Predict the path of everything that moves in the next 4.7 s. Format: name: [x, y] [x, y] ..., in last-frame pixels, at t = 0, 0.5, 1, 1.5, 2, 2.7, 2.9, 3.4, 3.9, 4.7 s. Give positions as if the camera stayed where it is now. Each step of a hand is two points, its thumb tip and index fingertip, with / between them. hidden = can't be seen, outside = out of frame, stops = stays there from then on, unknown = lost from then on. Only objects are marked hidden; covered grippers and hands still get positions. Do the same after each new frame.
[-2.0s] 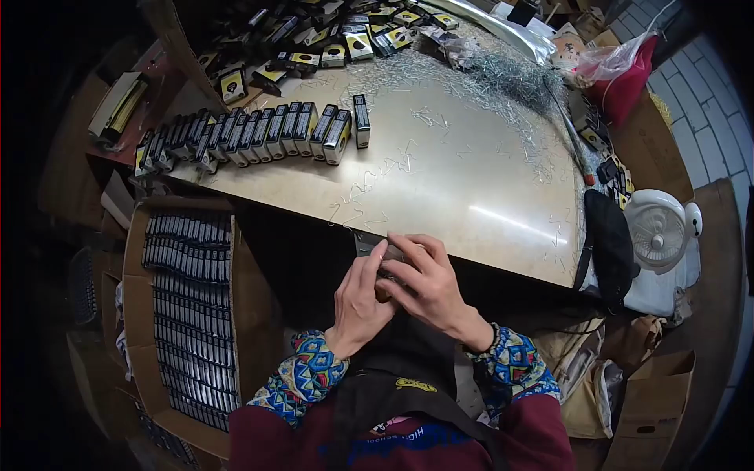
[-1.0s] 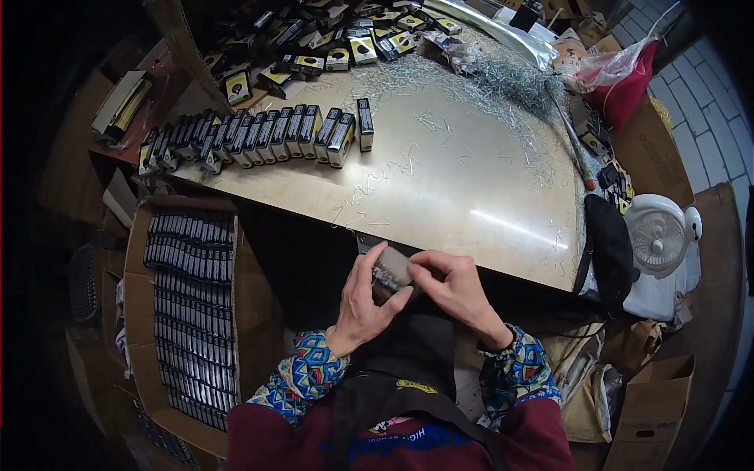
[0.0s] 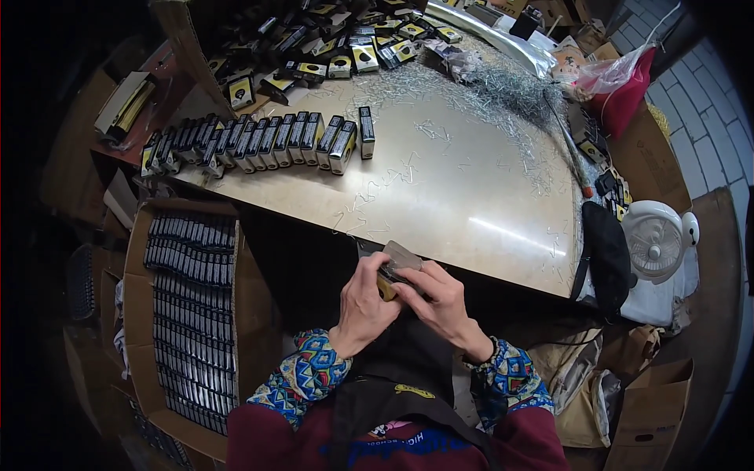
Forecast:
small black and yellow box: [392, 273] [393, 273] [388, 276] [310, 252] [402, 164] [394, 162] [394, 162] [376, 152] [409, 146] hidden
row of small black and yellow boxes: [285, 141] [285, 141] [285, 141] [285, 141] [285, 141] [285, 141] [285, 141] [281, 143] [300, 137] [200, 307]
left hand: [403, 285]/[381, 253] [408, 288]/[385, 256] [395, 284]/[378, 254] [331, 254]/[295, 227] [405, 185]/[399, 153] [222, 125]/[196, 145] [224, 133]/[190, 137] [237, 128]/[198, 130] [229, 123]/[216, 142] [150, 285]/[143, 292]
right hand: [401, 288]/[401, 270] [405, 283]/[404, 265] [398, 277]/[397, 260] [345, 281]/[341, 240] [391, 100]/[381, 104] [398, 97]/[388, 104] [419, 127]/[418, 136] [353, 145]/[371, 164] [372, 158]/[408, 130] [229, 321]/[233, 300]

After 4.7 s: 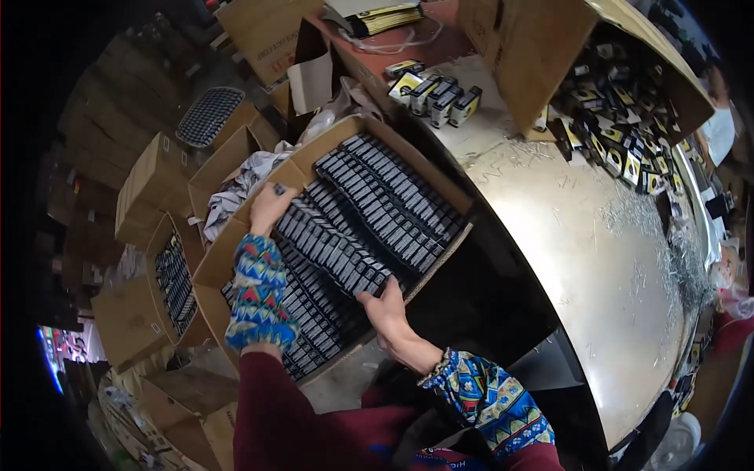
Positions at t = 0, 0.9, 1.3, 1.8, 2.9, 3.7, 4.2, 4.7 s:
row of small black and yellow boxes: [332, 247] [334, 225] stops
small black and yellow box: [568, 138] [568, 138] [568, 138] [568, 138] [568, 138] [568, 138] [568, 138] [567, 167]
left hand: [294, 187]/[277, 184] [385, 289]/[386, 257] [382, 289]/[383, 261] [390, 293]/[390, 264] [368, 303]/[385, 294] [363, 289]/[387, 272] [527, 174]/[546, 165] [547, 173]/[562, 146]
right hand: [361, 289]/[376, 271] [468, 250]/[463, 233] [476, 159]/[466, 141] [486, 126]/[462, 98] [508, 360]/[506, 334] [594, 240]/[600, 224] [598, 240]/[605, 220] [602, 323]/[617, 300]

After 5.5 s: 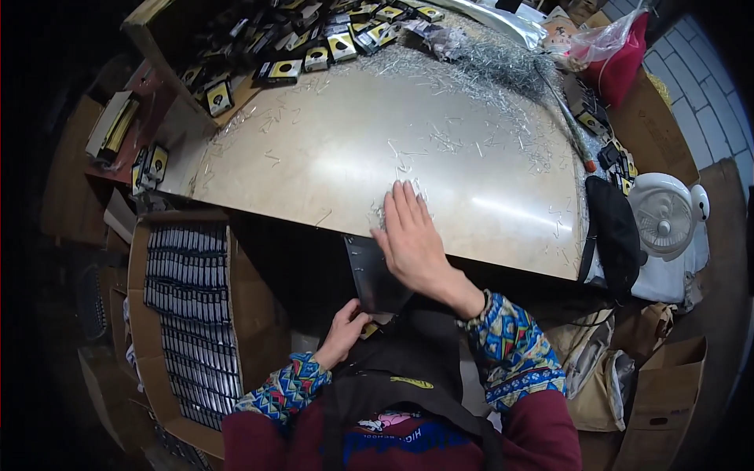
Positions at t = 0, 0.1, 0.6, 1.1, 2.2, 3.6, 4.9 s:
small black and yellow box: [371, 327] [372, 330] [381, 319] [364, 322] [370, 287] [381, 262] [375, 263]
left hand: [369, 315]/[372, 307] [371, 314]/[374, 307] [390, 326]/[371, 304] [378, 334]/[354, 291] [391, 292]/[360, 260] [401, 274]/[375, 211] [390, 272]/[368, 240]
right hand: [379, 230]/[393, 194] [378, 257]/[391, 218] [397, 309]/[384, 294] [385, 315]/[383, 306] [383, 282]/[380, 269] [407, 251]/[405, 234] [390, 265]/[391, 253]

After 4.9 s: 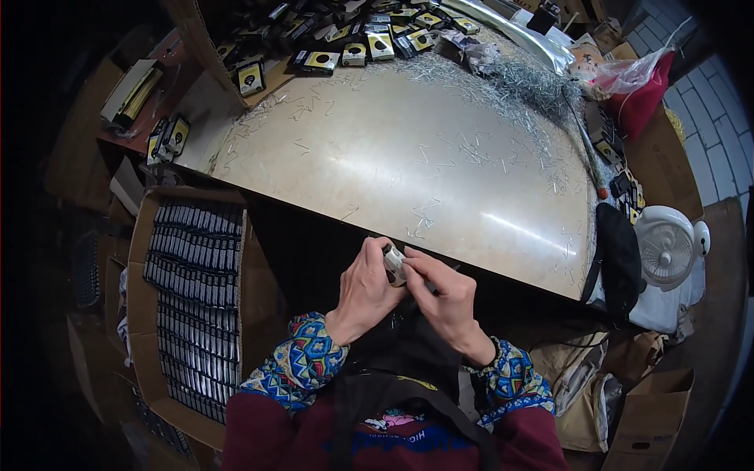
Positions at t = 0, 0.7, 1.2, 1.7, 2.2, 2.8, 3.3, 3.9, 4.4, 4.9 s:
small black and yellow box: [394, 266] [200, 141] [199, 140] [184, 142] stops
small black and yellow box: [250, 79] [250, 79] [250, 79] [250, 79] [256, 74] [307, 236] [380, 330] [378, 320] [363, 310] [373, 290]
left hand: [404, 276]/[386, 243] [205, 137]/[188, 131] [201, 149]/[202, 136] [230, 123]/[243, 107] [257, 86]/[246, 64] [294, 205]/[311, 199] [382, 316]/[381, 309] [392, 334]/[373, 302] [379, 328]/[353, 283] [395, 308]/[356, 256]
right hand: [407, 269]/[409, 258] [445, 241]/[441, 225] [440, 240]/[437, 225] [438, 208]/[438, 180] [469, 138]/[475, 119] [477, 187]/[485, 156] [395, 242]/[400, 211] [396, 326]/[386, 311] [392, 319]/[392, 309] [399, 301]/[402, 289]

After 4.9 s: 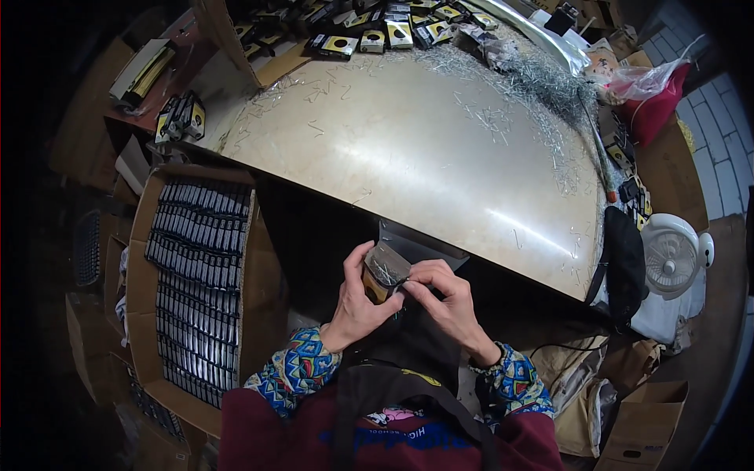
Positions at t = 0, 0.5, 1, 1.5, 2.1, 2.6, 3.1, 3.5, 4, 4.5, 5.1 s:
small black and yellow box: [383, 274] [395, 269] [393, 264] [395, 264] [400, 270] [409, 161] [198, 128] stops
small black and yellow box: [336, 46] [336, 46] [336, 46] [336, 46] [336, 46] [336, 46] [336, 46] [336, 46] [355, 78] [357, 161] [353, 297]
left hand: [402, 295]/[367, 240] [406, 291]/[384, 240] [407, 282]/[379, 234] [410, 278]/[390, 241] [408, 276]/[392, 246] [398, 166]/[393, 142] [300, 110]/[271, 99] [346, 65]/[340, 47] [357, 91]/[355, 66] [357, 139]/[362, 133] [350, 281]/[356, 275]
right hand: [408, 287]/[412, 276] [412, 265]/[412, 251] [423, 267]/[424, 247] [407, 277]/[406, 258] [411, 275]/[412, 264] [451, 194]/[454, 171] [401, 172]/[399, 144] [373, 114]/[376, 90] [459, 153]/[458, 128] [491, 187]/[494, 167] [476, 182]/[475, 165]

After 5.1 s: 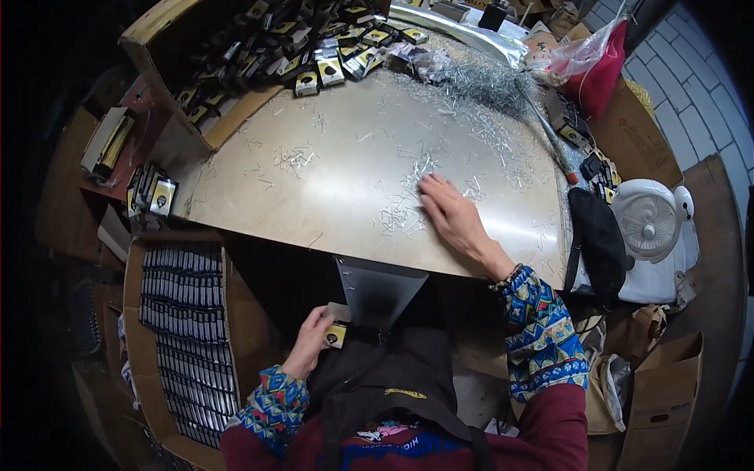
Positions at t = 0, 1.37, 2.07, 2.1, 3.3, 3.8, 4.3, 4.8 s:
small black and yellow box: [335, 331] [371, 348] [360, 331] [359, 329] [367, 299] [360, 296] [355, 290] [353, 292]
left hand: [330, 316]/[335, 309] [373, 338]/[370, 325] [378, 348]/[352, 302] [377, 346]/[351, 300] [380, 321]/[347, 268] [377, 303]/[356, 271] [370, 303]/[349, 272] [370, 302]/[351, 275]
right hand: [425, 200]/[422, 183] [405, 301]/[382, 289] [374, 329]/[375, 321] [373, 325]/[378, 319] [388, 282]/[391, 278] [377, 298]/[374, 273] [368, 293]/[364, 278] [368, 298]/[364, 285]

